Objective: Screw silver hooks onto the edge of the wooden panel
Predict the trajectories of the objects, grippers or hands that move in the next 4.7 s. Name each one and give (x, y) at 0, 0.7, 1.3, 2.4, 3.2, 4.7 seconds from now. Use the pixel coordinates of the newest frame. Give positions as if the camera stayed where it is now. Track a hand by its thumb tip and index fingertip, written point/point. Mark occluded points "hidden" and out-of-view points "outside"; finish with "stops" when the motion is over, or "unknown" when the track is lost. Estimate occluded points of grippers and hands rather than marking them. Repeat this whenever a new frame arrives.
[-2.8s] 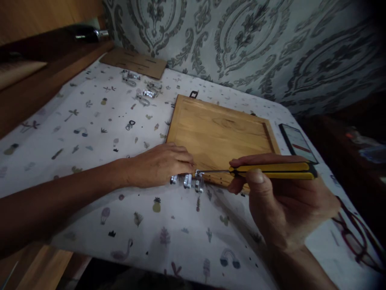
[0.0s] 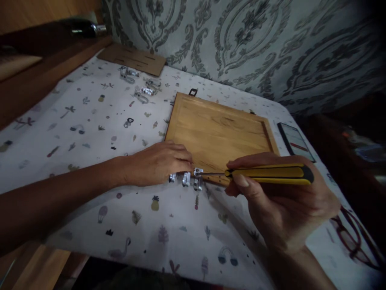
yellow and black screwdriver: (262, 174) (256, 169) (255, 170) (266, 170) (307, 174) hidden
left hand: (187, 168)/(191, 175) (186, 168)/(190, 175) (181, 162)/(192, 173) (268, 175)/(290, 169) unknown
right hand: (228, 170)/(241, 168) (232, 170)/(230, 166) (233, 170)/(230, 170) (194, 187)/(200, 194) (200, 189)/(203, 205) (197, 187)/(201, 202)

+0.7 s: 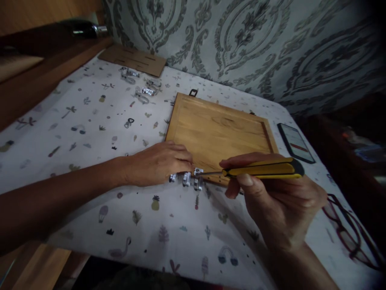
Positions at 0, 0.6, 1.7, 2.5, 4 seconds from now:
yellow and black screwdriver: (256, 169) (255, 170) (266, 170) (306, 174) hidden
left hand: (186, 168)/(190, 175) (181, 162)/(192, 173) (268, 175)/(289, 169) unknown
right hand: (232, 170)/(231, 166) (233, 170)/(230, 170) (194, 187)/(200, 194) (200, 189)/(203, 205) (197, 187)/(201, 202)

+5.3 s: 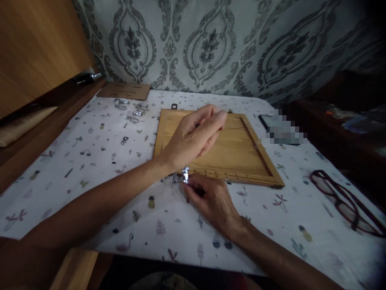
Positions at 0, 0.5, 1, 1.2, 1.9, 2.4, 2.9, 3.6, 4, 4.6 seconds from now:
yellow and black screwdriver: hidden (189, 156) (167, 143) (162, 141) (118, 154) hidden hidden (181, 182) stops
left hand: (233, 109)/(213, 132) (223, 108)/(213, 126) (200, 96)/(189, 113) (181, 105)/(176, 118) (141, 112)/(138, 131) (188, 145)/(190, 156) unknown
right hand: (186, 183)/(193, 196) (186, 183)/(192, 196) (185, 183)/(193, 196) (184, 182)/(191, 195) (176, 191)/(171, 179) (158, 193)/(158, 193) unknown

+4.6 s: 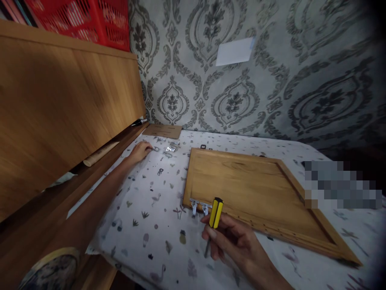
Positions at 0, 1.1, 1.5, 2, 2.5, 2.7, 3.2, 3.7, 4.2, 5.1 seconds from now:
yellow and black screwdriver: (214, 221) (214, 221) (214, 221) (216, 220) (226, 219) (235, 218) (329, 272) (267, 252) (233, 240) (233, 242)
silver hook: hidden (152, 147) (155, 147) (152, 145) (181, 169) (220, 214) (280, 252) (242, 230) (236, 227) (246, 228)
right hand: (207, 227)/(199, 223) (205, 227)/(198, 222) (206, 227)/(198, 224) (208, 226)/(199, 220) (220, 215)/(212, 218) (228, 212)/(218, 214) (293, 251)/(290, 250) (246, 243)/(261, 262) (235, 246)/(230, 250) (233, 242)/(227, 241)

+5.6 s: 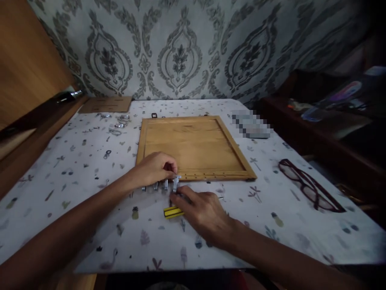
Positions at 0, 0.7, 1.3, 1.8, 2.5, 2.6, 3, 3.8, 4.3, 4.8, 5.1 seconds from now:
yellow and black screwdriver: (177, 211) (178, 213) (180, 213) (183, 212) (185, 210) stops
silver hook: (176, 183) (174, 181) (174, 179) (176, 178) (175, 178) (176, 178) (176, 177) (178, 174) stops
right hand: (185, 201)/(172, 198) (188, 201)/(171, 194) (189, 200)/(171, 194) (188, 196)/(174, 195) (189, 194)/(174, 198) (189, 195)/(174, 199) (187, 195)/(174, 197) (191, 191)/(178, 196) (191, 193)/(177, 196) (188, 194)/(176, 197) (188, 193)/(177, 197)

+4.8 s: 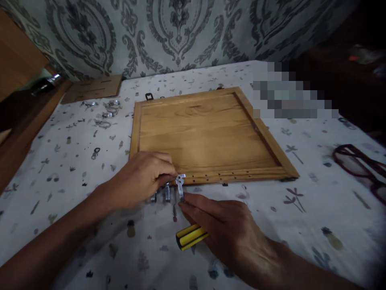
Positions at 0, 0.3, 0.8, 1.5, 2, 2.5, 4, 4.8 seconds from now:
yellow and black screwdriver: (194, 235) (193, 235) (193, 235) hidden (262, 181) (244, 168) (221, 166) (233, 176)
left hand: (173, 175)/(172, 188) (173, 174)/(172, 186) (175, 174)/(172, 185) (175, 174)/(179, 182) (176, 174)/(177, 183) (177, 174)/(177, 183) (150, 150)/(157, 153) (182, 197)/(179, 178)
right hand: (195, 209)/(179, 209) (195, 208)/(180, 209) (195, 208)/(181, 212) (279, 169)/(230, 174) (209, 171)/(215, 157) (208, 175)/(204, 181) (195, 176)/(193, 187) (201, 182)/(198, 191)

